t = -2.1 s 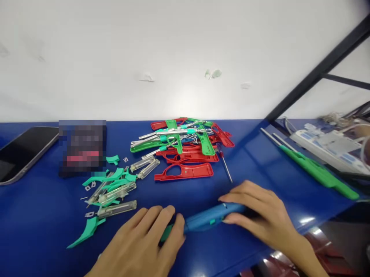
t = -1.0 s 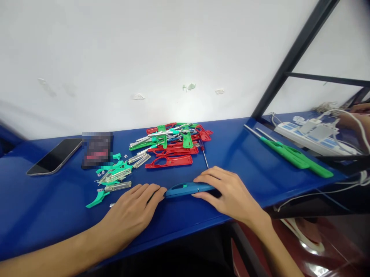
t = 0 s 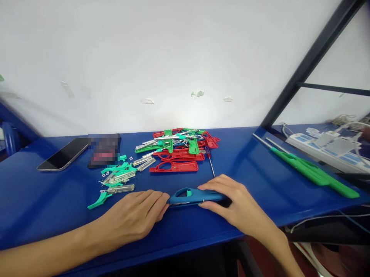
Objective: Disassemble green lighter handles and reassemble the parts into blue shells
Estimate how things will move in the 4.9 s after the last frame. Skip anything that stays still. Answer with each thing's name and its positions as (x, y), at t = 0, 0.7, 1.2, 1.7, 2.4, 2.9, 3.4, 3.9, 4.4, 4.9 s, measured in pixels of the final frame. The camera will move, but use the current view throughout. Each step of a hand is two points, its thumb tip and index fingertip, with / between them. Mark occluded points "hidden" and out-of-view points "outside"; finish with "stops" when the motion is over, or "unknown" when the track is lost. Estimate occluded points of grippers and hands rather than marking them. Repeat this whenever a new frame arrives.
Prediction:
blue lighter shell half: (195, 200) (197, 196) (192, 194) (189, 193) (191, 194) (192, 199) (195, 202) stops
blue lighter shell half: (196, 192) (197, 191) (193, 188) (192, 185) stops
green plastic trigger: (189, 193) (191, 188) (167, 217) stops
left hand: (166, 204)/(169, 200) (164, 200)/(169, 190) (157, 193)/(165, 188) (164, 185)/(169, 182) (163, 190)/(167, 187) (164, 192)/(166, 190) (158, 194)/(160, 198) (160, 194)/(160, 198) (159, 190)/(157, 197) (161, 193)/(160, 197)
right hand: (201, 203)/(198, 192) (200, 203)/(200, 191) (201, 204)/(198, 183) (202, 194)/(200, 182) (202, 198)/(207, 195) (199, 203)/(205, 201) (206, 193)/(205, 200) (206, 190)/(205, 200) (212, 186)/(203, 187) (210, 188)/(207, 196)

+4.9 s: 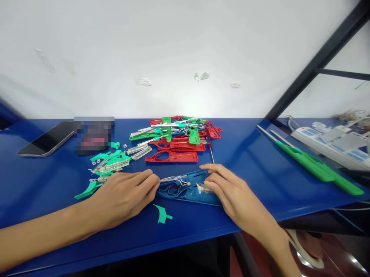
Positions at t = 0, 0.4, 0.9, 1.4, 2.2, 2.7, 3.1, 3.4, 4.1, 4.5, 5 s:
blue lighter shell half: (192, 177) (191, 178) (191, 178) (191, 177) (181, 179) (179, 178) (180, 180) stops
clear fuel tank: (204, 188) (203, 188) (204, 187) (218, 164) hidden hidden hidden hidden hidden hidden hidden
metal nozzle tube with green collar and wires: (162, 181) (161, 177) (161, 174) (162, 175) (160, 173) (159, 173) (160, 174) stops
left hand: (156, 185)/(155, 188) (151, 178)/(152, 185) (154, 179)/(152, 183) stops
right hand: (210, 182)/(205, 189) (208, 181)/(205, 190) (208, 180)/(203, 185) (223, 165)/(219, 170) (189, 183)/(182, 180) (186, 181)/(183, 183) (184, 181)/(187, 184) (185, 178)/(190, 183) (185, 179)/(187, 182) (184, 178)/(188, 179) (185, 172)/(188, 177)

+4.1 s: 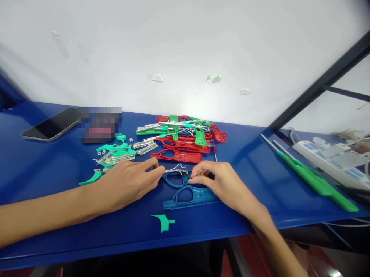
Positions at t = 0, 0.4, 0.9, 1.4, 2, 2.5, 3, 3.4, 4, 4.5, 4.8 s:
blue lighter shell half: (185, 178) (186, 178) (187, 179) (187, 178) (191, 170) stops
green plastic trigger: (164, 222) (164, 222) (164, 222) (164, 222) (164, 222) (164, 222) (164, 222) (164, 222) (169, 208) (173, 199) (185, 149)
metal nozzle tube with green collar and wires: (166, 172) (166, 172) (167, 172) (168, 171) (167, 172) (164, 176) (157, 183) (149, 177) (141, 177) stops
left hand: (156, 175)/(155, 178) (158, 176)/(156, 177) (158, 175)/(155, 177) (157, 174)/(156, 177) (156, 175)/(156, 178) (151, 175)/(157, 179) (157, 183)/(159, 186) (156, 178)/(161, 175) unknown
right hand: (189, 178)/(192, 182) (189, 177)/(193, 179) (190, 172)/(192, 177) (190, 169)/(190, 174) (201, 169)/(201, 175) (204, 197)/(199, 198) (201, 202)/(198, 203) (200, 201)/(198, 205) (224, 152)/(222, 154) (222, 155)/(219, 159) (216, 168)/(218, 169)

